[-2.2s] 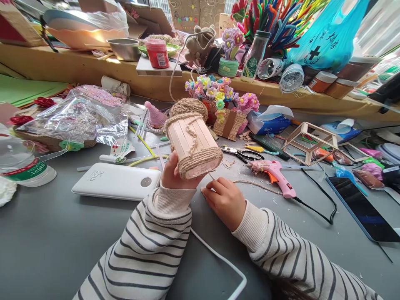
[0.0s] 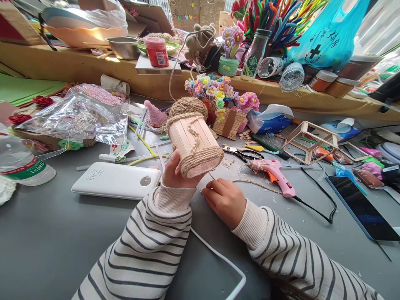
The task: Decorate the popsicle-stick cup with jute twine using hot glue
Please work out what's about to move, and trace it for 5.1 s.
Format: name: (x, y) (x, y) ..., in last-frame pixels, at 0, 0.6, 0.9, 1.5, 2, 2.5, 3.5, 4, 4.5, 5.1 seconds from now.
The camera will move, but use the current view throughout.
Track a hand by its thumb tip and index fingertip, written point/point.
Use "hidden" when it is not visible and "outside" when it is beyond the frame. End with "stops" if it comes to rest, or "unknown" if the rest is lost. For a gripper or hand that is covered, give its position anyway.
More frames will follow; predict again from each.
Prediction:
popsicle-stick cup with jute twine: (194, 144) (195, 144) (195, 145) (196, 145) (195, 145) (195, 144) (195, 145) (196, 145) (195, 145) (198, 153)
left hand: (178, 148)/(194, 137) (178, 148)/(195, 138) (177, 148)/(195, 140) (178, 148)/(195, 139) (178, 149)/(195, 139) (178, 147)/(194, 136) (179, 148)/(194, 139) (180, 149)/(196, 142) (182, 149)/(194, 138) (215, 177)/(203, 153)
right hand: (205, 190)/(205, 195) (204, 190)/(207, 197) (204, 190)/(205, 193) (202, 189)/(202, 191) (202, 191)/(201, 191) (203, 192)/(202, 192) (203, 193)/(201, 193) (202, 192)/(201, 194) (204, 190)/(202, 192) (249, 159)/(246, 158)

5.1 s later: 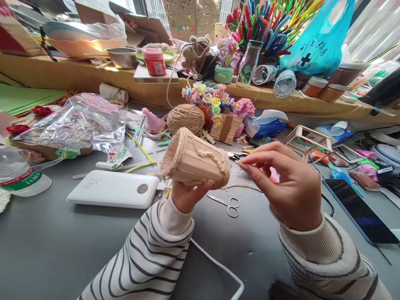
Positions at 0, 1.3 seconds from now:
popsicle-stick cup with jute twine: (195, 160) (199, 169)
left hand: (212, 184)/(200, 160) (220, 194)/(213, 168)
right hand: (244, 166)/(241, 165) (232, 174)/(226, 170)

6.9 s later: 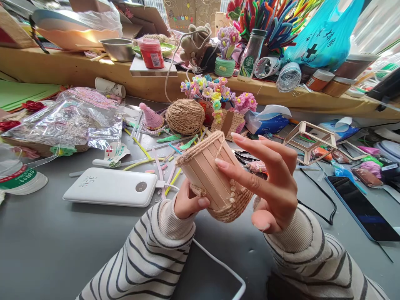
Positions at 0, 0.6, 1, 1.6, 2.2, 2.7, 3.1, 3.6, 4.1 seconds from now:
popsicle-stick cup with jute twine: (214, 176) (214, 175) (212, 173) (201, 154) (204, 151) (209, 155) (216, 152) (214, 150) (208, 148)
left hand: (210, 198)/(224, 171) (212, 196)/(225, 172) (209, 195)/(222, 170) (203, 167)/(200, 150) (213, 169)/(196, 145) (219, 172)/(201, 148) (221, 174)/(209, 147) (218, 175)/(210, 152) (198, 157)/(185, 140)
right hand: (258, 232)/(220, 169) (257, 225)/(219, 166) (256, 217)/(220, 164) (255, 158)/(248, 138) (252, 192)/(248, 189) (230, 191)/(234, 175) (224, 179)/(226, 164) (226, 187)/(230, 161) (254, 175)/(249, 166)

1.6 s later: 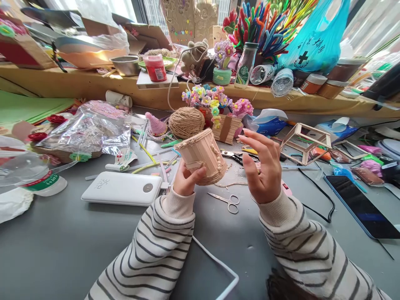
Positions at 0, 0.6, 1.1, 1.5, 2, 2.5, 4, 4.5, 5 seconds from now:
popsicle-stick cup with jute twine: (201, 157) (204, 154) (209, 158) (215, 155) (213, 153) (208, 151) (207, 150) (205, 150) (203, 151)
left hand: (203, 168)/(201, 153) (213, 170)/(197, 149) (218, 173)/(202, 151) (220, 175)/(209, 150) (217, 175)/(210, 155) (198, 159)/(187, 145) (207, 164)/(189, 147) stops
right hand: (247, 158)/(241, 141) (250, 191)/(246, 189) (229, 191)/(233, 175) (223, 179)/(225, 165) (224, 186)/(228, 163) (250, 175)/(246, 167) (246, 175)/(242, 171) stops

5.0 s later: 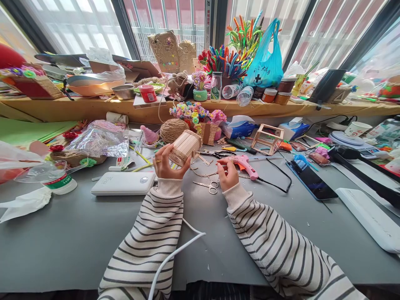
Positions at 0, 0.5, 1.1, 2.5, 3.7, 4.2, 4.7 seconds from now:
popsicle-stick cup with jute twine: (185, 148) (185, 147) (191, 151) (203, 158) (196, 158) (206, 159) (202, 159)
left hand: (189, 158)/(173, 146) (167, 148)/(183, 143) (177, 147)/(200, 155) (189, 163)/(202, 158) (187, 161)/(206, 159) (191, 163)/(196, 155) (186, 161)/(203, 156)
right hand: (219, 163)/(217, 162) (218, 163)/(217, 162) (217, 164)/(214, 164) (228, 159)/(223, 157) (218, 164)/(215, 160) (223, 159)/(220, 161) (228, 156)/(225, 159)

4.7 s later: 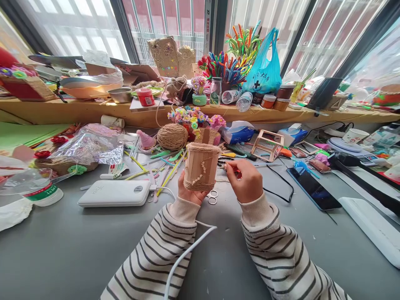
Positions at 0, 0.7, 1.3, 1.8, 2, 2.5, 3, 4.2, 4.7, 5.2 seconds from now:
popsicle-stick cup with jute twine: (201, 167) (190, 166) (189, 164) (187, 163) (186, 163) (192, 161) (204, 164) (206, 166) stops
white charging cable: (209, 231) (209, 231) (209, 231) (209, 231) (209, 231) (209, 231) (209, 231) hidden hidden (209, 255)
left hand: (185, 169)/(203, 164) (187, 170)/(205, 168) (179, 170)/(199, 165) (176, 171)/(196, 166) (177, 171)/(196, 166) (180, 169)/(191, 165) (196, 175)/(196, 169) unknown
right hand: (229, 165)/(226, 168) (225, 171)/(223, 172) (245, 169)/(242, 166) (253, 182)/(252, 175) (253, 182)/(250, 177) (253, 181)/(251, 177) (205, 188)/(212, 168) stops

